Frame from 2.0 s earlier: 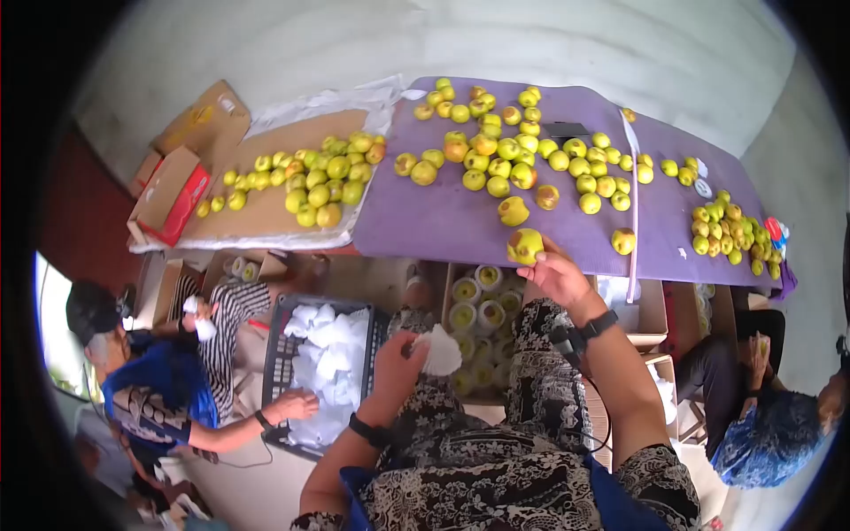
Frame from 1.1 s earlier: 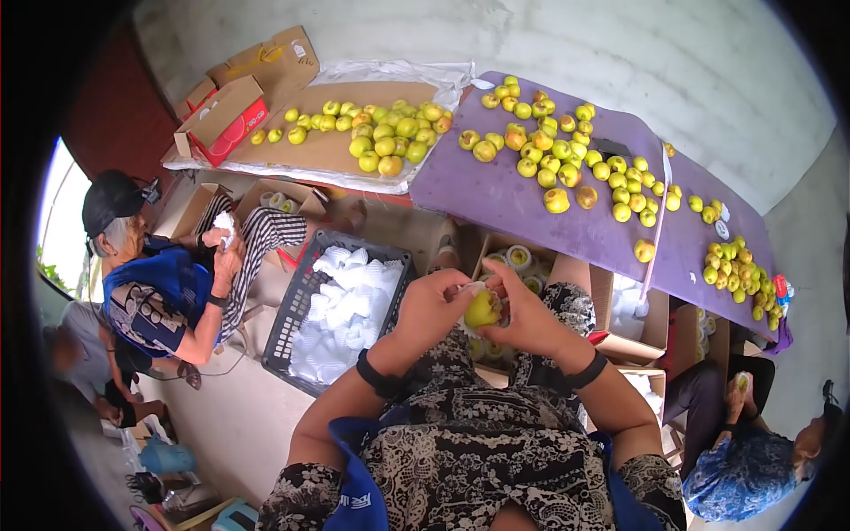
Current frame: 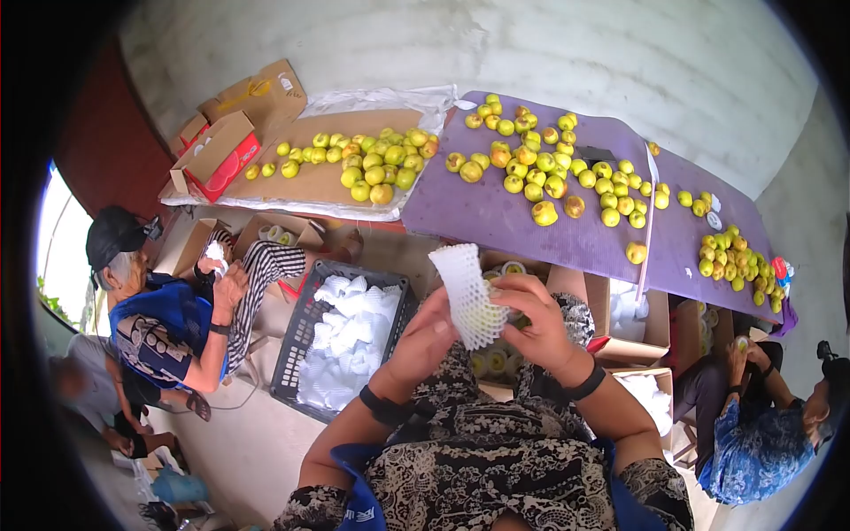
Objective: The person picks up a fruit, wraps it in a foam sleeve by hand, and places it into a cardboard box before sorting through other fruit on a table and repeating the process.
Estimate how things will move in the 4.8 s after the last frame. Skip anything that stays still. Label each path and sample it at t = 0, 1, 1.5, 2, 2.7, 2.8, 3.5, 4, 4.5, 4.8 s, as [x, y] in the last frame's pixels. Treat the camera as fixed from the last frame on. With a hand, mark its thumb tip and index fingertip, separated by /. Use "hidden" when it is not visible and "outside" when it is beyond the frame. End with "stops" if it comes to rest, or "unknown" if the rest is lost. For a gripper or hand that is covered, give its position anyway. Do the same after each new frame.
yellow-green apple: [486, 319] [465, 319] [469, 336] [475, 341] [478, 343] [478, 344] [496, 306] hidden hidden hidden
white foam net sleeve: [467, 295] [454, 299] [474, 326] [465, 333] [466, 345] [466, 347] [494, 307] hidden hidden hidden
left hand: [440, 312]/[468, 283] [469, 334]/[459, 287] [479, 362]/[455, 310] [484, 366]/[464, 311] [487, 371]/[454, 323] [487, 371]/[456, 323] [454, 332]/[435, 292] [444, 367]/[439, 326] [423, 355]/[424, 324] [373, 358]/[376, 358]
right hand: [498, 324]/[493, 294] [505, 327]/[497, 319] [515, 308]/[498, 306] [487, 363]/[463, 339] [485, 375]/[469, 313] [489, 375]/[471, 311] [495, 314]/[495, 290] [475, 365]/[482, 346] [472, 360]/[476, 336] [497, 338]/[492, 335]

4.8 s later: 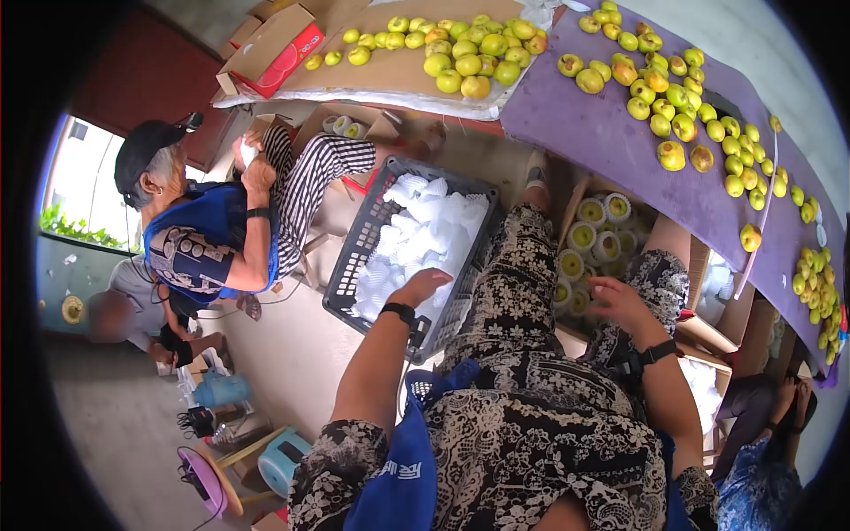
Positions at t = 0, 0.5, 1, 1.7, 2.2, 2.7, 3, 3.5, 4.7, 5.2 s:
white foam net sleeve: hidden [476, 252] [574, 300] [607, 296] [594, 311] [593, 299] [584, 286] [597, 320] [628, 341] [647, 327]
left hand: [446, 279]/[449, 278] [459, 260]/[456, 244] [552, 330]/[555, 282] [555, 315]/[553, 312] [579, 293]/[581, 255] [574, 309]/[568, 263] [591, 323]/[600, 271] [609, 341]/[603, 348] [597, 366]/[612, 334] [595, 351]/[613, 310]
right hand: [597, 290]/[590, 282] [571, 307]/[564, 273] [598, 299]/[605, 277] [639, 299]/[656, 289] [627, 320]/[625, 313] [596, 323]/[604, 291] [583, 340]/[584, 318] [593, 343]/[581, 301] [684, 326]/[644, 371] [719, 299]/[666, 308]

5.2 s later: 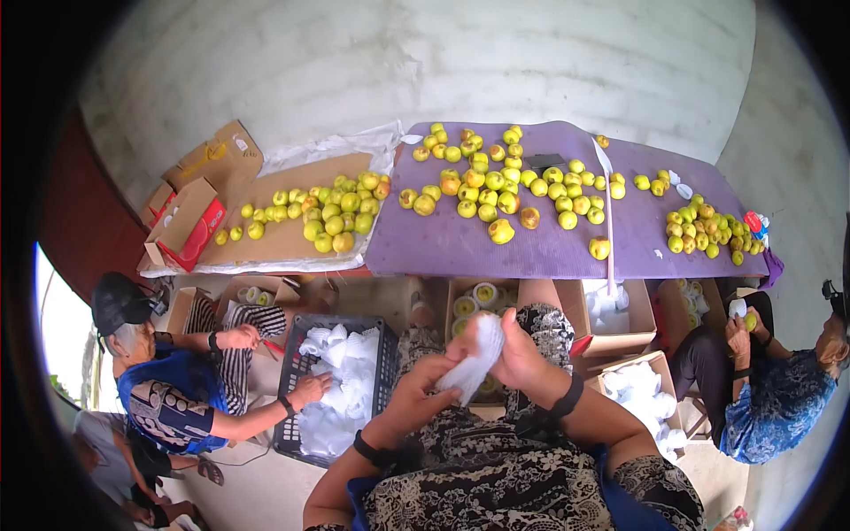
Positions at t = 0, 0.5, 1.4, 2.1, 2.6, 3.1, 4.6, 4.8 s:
white foam net sleeve: [475, 358] [440, 339] [442, 356] [387, 360] [383, 359] [390, 359] stops
left hand: [456, 394]/[454, 361] [439, 379]/[438, 350] [433, 373]/[434, 359] [370, 355]/[369, 354] [365, 355]/[366, 359] [376, 351]/[378, 356] stops
right hand: [509, 311]/[473, 338] [451, 386]/[450, 360] [467, 365]/[460, 354] [491, 328]/[483, 327] [503, 299]/[495, 300] [554, 290]/[548, 289] [532, 271]/[526, 268] [518, 273]/[512, 271]

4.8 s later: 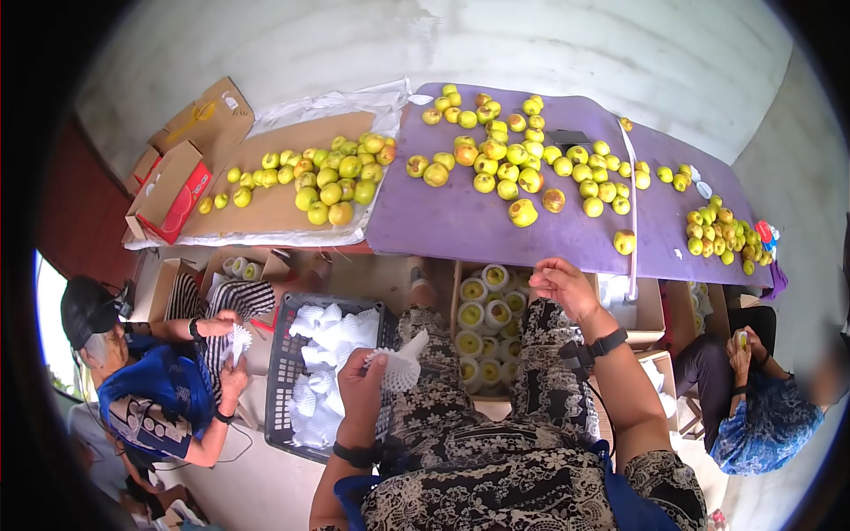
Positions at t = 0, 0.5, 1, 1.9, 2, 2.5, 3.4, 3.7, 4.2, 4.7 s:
white foam net sleeve: [401, 366] [385, 377] [401, 382] [437, 391] [438, 390] [443, 393] [442, 392] [439, 392] [445, 388] [447, 385]
left hand: [383, 358]/[383, 360] [366, 369]/[368, 369] [385, 372]/[386, 373] [415, 375]/[422, 380] [416, 375]/[422, 379] [421, 378]/[429, 382] [419, 379]/[427, 384] [416, 380]/[423, 382] [422, 374]/[428, 379] [423, 368]/[429, 373]
right hand: [547, 270]/[539, 266] [520, 267]/[512, 266] [537, 286]/[531, 285] [575, 304]/[569, 306] [574, 305]/[569, 308] [575, 307]/[568, 309] [573, 309]/[568, 309] [579, 291]/[572, 292] [582, 225]/[586, 215] [578, 217]/[582, 202]

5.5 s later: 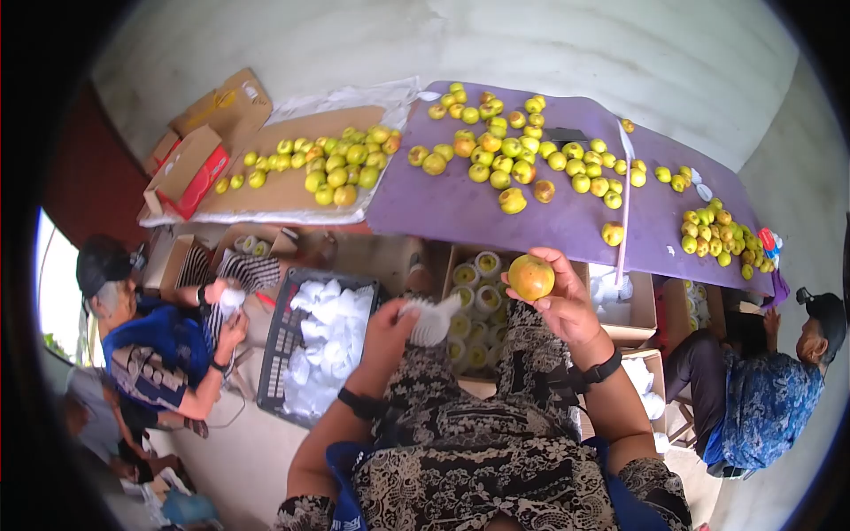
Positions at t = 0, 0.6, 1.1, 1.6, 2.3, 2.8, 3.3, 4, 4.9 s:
white foam net sleeve: [430, 320] [429, 342] [431, 352] [451, 307] [447, 309] [441, 303] [432, 309] [435, 312] [441, 341]
yellow apple with orange blush: [531, 277] [453, 336] [449, 343] [469, 326] [462, 330] [453, 324] [443, 324] [448, 335] [436, 347]
left hand: [416, 313]/[418, 310] [429, 314]/[434, 312] [430, 314]/[437, 316] [416, 335]/[421, 313] [416, 330]/[468, 309] [416, 307]/[464, 297] [402, 313]/[451, 298] [466, 359]/[447, 296] [449, 368]/[427, 313]
right hand: [542, 300]/[534, 247] [454, 364]/[470, 322] [457, 373]/[463, 337] [459, 354]/[472, 295] [472, 349]/[475, 318] [468, 342]/[465, 309] [469, 339]/[474, 313] [483, 347]/[471, 322] [484, 343]/[463, 340]

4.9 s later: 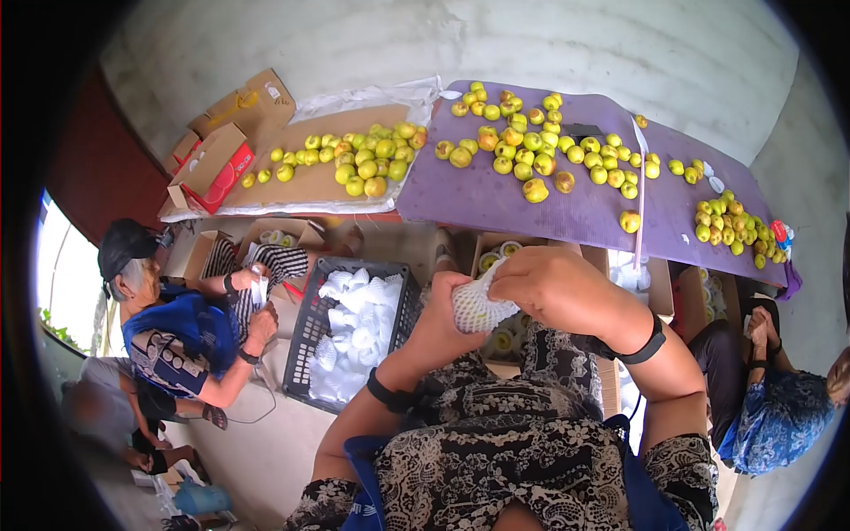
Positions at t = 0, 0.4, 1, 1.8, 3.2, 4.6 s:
white foam net sleeve: [481, 301] [483, 304] [489, 322] [494, 317] hidden hidden
yellow apple with orange blush: [477, 307] [489, 309] [501, 319] [503, 315] hidden hidden
left hand: [486, 332]/[466, 279] [490, 337]/[472, 283] [518, 342]/[486, 281] [492, 342]/[482, 296] [450, 350]/[449, 309] [368, 340]/[370, 340]
right hand: [522, 299]/[504, 294] [516, 325]/[491, 303] [510, 346]/[490, 291] [514, 342]/[499, 293] [500, 315]/[508, 304] [558, 282]/[551, 281]

